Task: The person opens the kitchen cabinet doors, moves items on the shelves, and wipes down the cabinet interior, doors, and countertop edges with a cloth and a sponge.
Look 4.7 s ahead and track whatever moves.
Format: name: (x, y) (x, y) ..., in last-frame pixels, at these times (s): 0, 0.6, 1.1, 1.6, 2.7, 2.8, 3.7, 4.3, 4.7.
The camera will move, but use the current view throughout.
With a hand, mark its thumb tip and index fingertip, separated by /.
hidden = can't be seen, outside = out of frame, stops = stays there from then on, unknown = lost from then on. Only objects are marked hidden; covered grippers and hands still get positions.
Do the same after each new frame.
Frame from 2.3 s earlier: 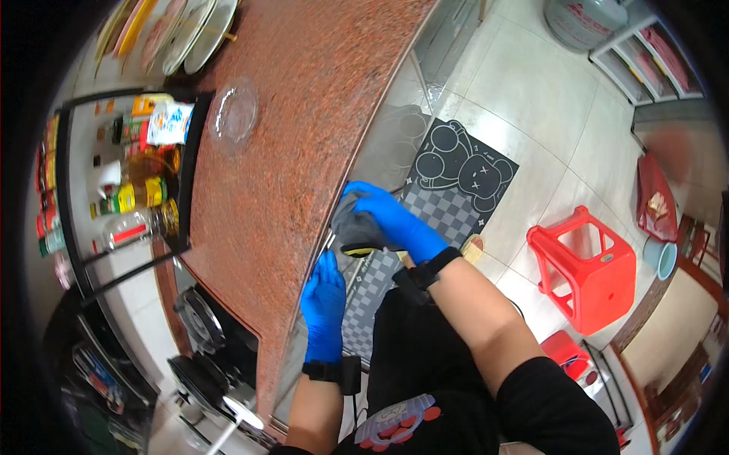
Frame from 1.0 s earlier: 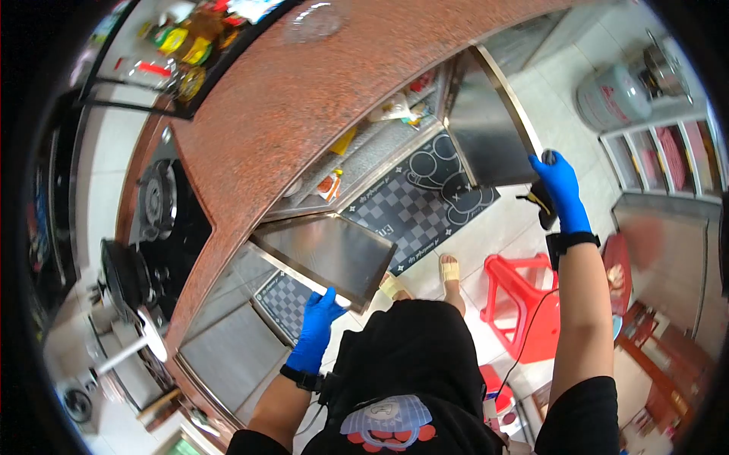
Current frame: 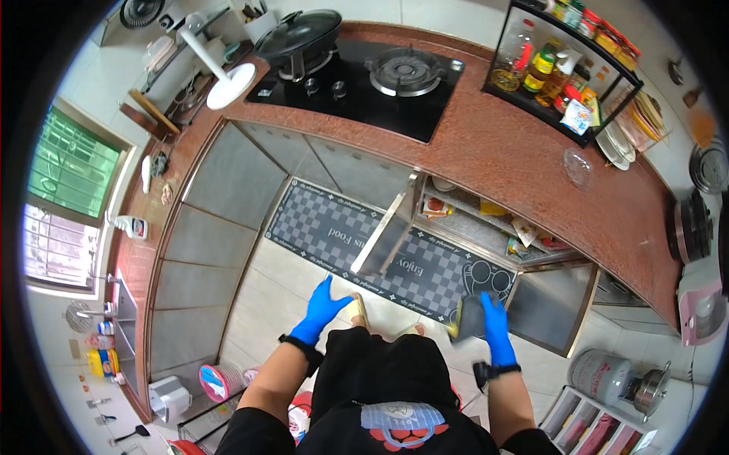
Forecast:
grey and yellow cloth: (467, 318) (394, 185) (396, 188) (376, 234) (402, 174) (410, 170) (597, 308) (597, 284) (595, 283)
left hand: (350, 299)/(328, 274) (363, 265)/(360, 252) (359, 263)/(358, 248) (357, 268)/(359, 249) (348, 269)/(349, 245) (346, 267)/(347, 243) (330, 286)/(318, 278) (381, 314)/(377, 307) (399, 304)/(393, 298)
right hand: (483, 298)/(482, 295) (391, 206)/(392, 191) (390, 203)/(387, 192) (371, 239)/(369, 227) (388, 193)/(390, 180) (396, 184)/(395, 172) (591, 316)/(602, 311) (593, 297)/(602, 295) (593, 294)/(599, 293)

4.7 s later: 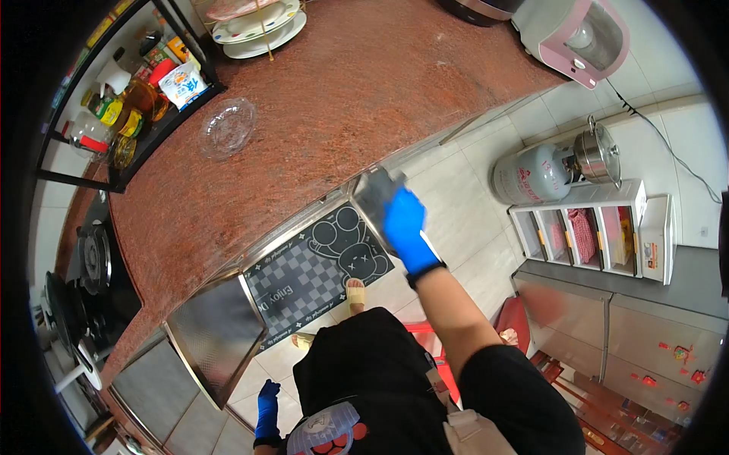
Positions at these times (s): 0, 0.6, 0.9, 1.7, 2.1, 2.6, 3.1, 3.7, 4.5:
grey and yellow cloth: (378, 193) (445, 324) (419, 332) (300, 310) (314, 394) (277, 259) (258, 255) stops
left hand: (271, 384)/(269, 378) (275, 373)/(271, 366) (283, 394)/(280, 388) (299, 409)/(302, 409) (279, 431)/(289, 431) (262, 322)/(262, 316) (253, 265)/(251, 259) (245, 262)/(247, 255) (242, 266)/(242, 259)
right hand: (390, 205)/(399, 192) (451, 333)/(458, 323) (421, 337)/(422, 328) (307, 339)/(315, 330) (316, 403)/(323, 402) (281, 279)/(289, 268) (262, 256)/(258, 253) (271, 192)/(267, 180) (213, 165)/(209, 153)

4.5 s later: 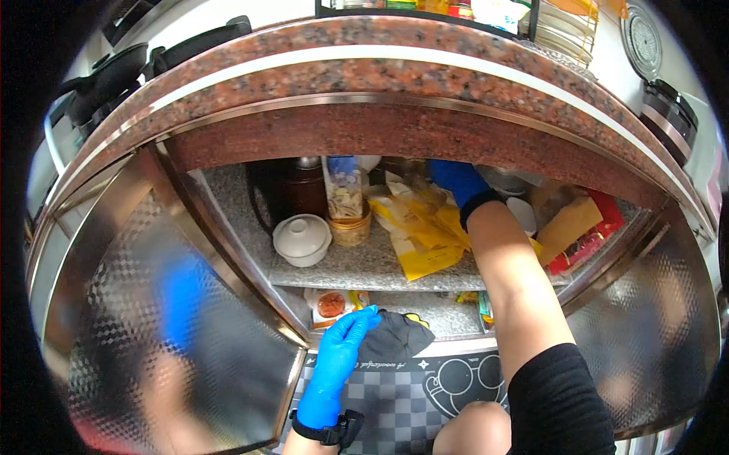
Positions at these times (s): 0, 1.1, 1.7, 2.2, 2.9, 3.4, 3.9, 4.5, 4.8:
empty clear jar with black label: hidden (438, 349) (412, 378) (413, 375) (422, 373) (408, 332) (388, 311) stops
round silver jar lid: hidden (476, 305) (439, 334) (437, 331) (432, 341) (421, 318) (394, 293) (390, 299) (390, 299)
left hand: (366, 320)/(371, 310) (435, 378)/(427, 331) (414, 374)/(417, 342) (416, 366)/(420, 340) (423, 362)/(428, 348) (415, 348)/(395, 316) (392, 323)/(372, 292) stops
right hand: (426, 149)/(429, 135) (483, 297)/(472, 287) (433, 351)/(419, 328) (432, 341)/(414, 324) (432, 342)/(421, 338) (445, 301)/(446, 280) (535, 164)/(542, 142) (461, 171)/(459, 161) (498, 171)/(500, 159)

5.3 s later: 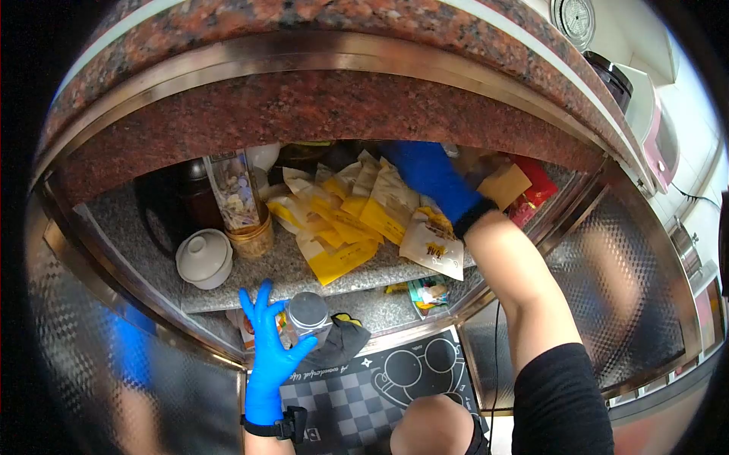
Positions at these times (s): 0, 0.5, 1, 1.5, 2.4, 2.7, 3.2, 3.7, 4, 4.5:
round silver jar lid: (308, 309) (307, 309) (307, 308) (291, 294) hidden hidden hidden hidden hidden hidden
white and yellow printed pouch: (434, 242) (434, 242) (433, 241) (355, 194) (368, 176) (361, 186) hidden hidden hidden hidden
pile of yellow pouches: (339, 216) (339, 216) (339, 216) (339, 216) (331, 196) (334, 205) stops
teal packet: (429, 292) (429, 292) (429, 292) (429, 292) (429, 292) (429, 292) (429, 292) (428, 265) (417, 272) (405, 282)
left hand: (317, 339)/(288, 304) (316, 338)/(289, 305) (313, 343)/(288, 314) (298, 340)/(265, 295) (226, 321)/(210, 305) (224, 323)/(213, 303) (286, 371)/(281, 359) (307, 391)/(300, 379) (304, 397)/(295, 383) (298, 398)/(289, 385)
right hand: (393, 152)/(392, 137) (427, 189)/(429, 169) (449, 254)/(432, 227) (304, 372)/(301, 294) (309, 230)/(293, 209) (295, 254)/(285, 226) (410, 314)/(421, 289) (438, 288)/(438, 276) (417, 318)/(408, 307) (351, 339)/(349, 333)

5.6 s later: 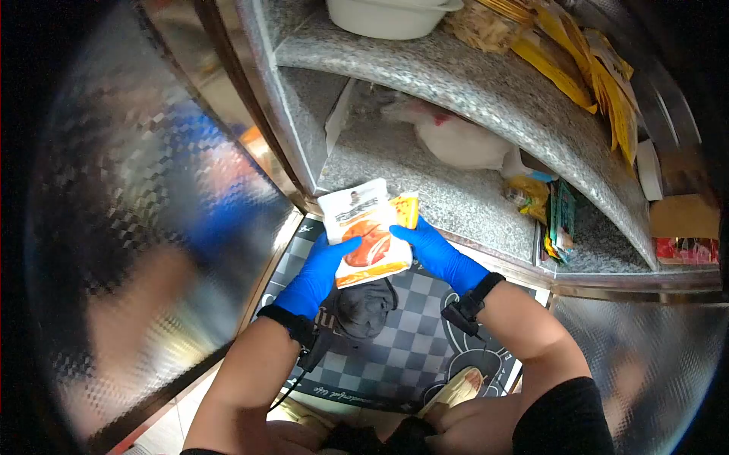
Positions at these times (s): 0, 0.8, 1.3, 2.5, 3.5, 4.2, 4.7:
grey and yellow cloth: (363, 307) (363, 307) (363, 307) (536, 283) (666, 206) (658, 196) (675, 253)
bunch of orange and white seasoning packets: (367, 232) (362, 236) (394, 154) (378, 146) stops
left hand: (357, 238)/(358, 228) (351, 229)/(368, 229) (383, 186)/(329, 139) (370, 175)/(376, 151) (403, 181)/(416, 158) (461, 214)/(483, 194) (429, 214)/(452, 196)
right hand: (391, 229)/(390, 211) (393, 265)/(375, 240) (408, 177)/(401, 168) (557, 280)/(557, 247) (646, 221)/(653, 196) (617, 191)/(619, 160) (651, 263)/(659, 248)

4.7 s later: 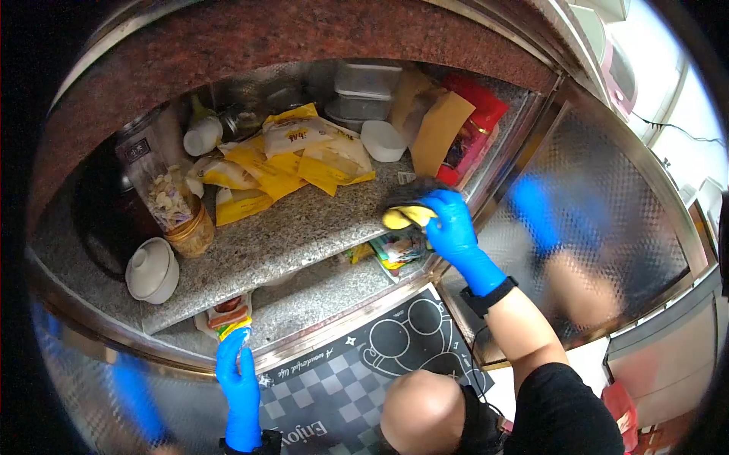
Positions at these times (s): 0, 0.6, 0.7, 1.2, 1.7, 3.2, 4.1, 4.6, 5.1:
grey and yellow cloth: (410, 207) (430, 188) (428, 186) (346, 176) (414, 193) (345, 293) (309, 287) (346, 266) (395, 295)
left hand: (246, 352)/(246, 337) (266, 350)/(265, 335) (259, 349)/(258, 335) (261, 354)/(261, 339) (161, 303)/(141, 275) (226, 377)/(213, 349) (288, 396)/(281, 375) (299, 403)/(295, 384) (303, 403)/(303, 385)
right hand: (426, 218)/(422, 201) (441, 201)/(443, 185) (438, 196)/(444, 185) (358, 183)/(354, 165) (438, 201)/(436, 183) (365, 305)/(355, 286) (319, 289)/(309, 277) (357, 277)/(349, 262) (410, 308)/(402, 293)

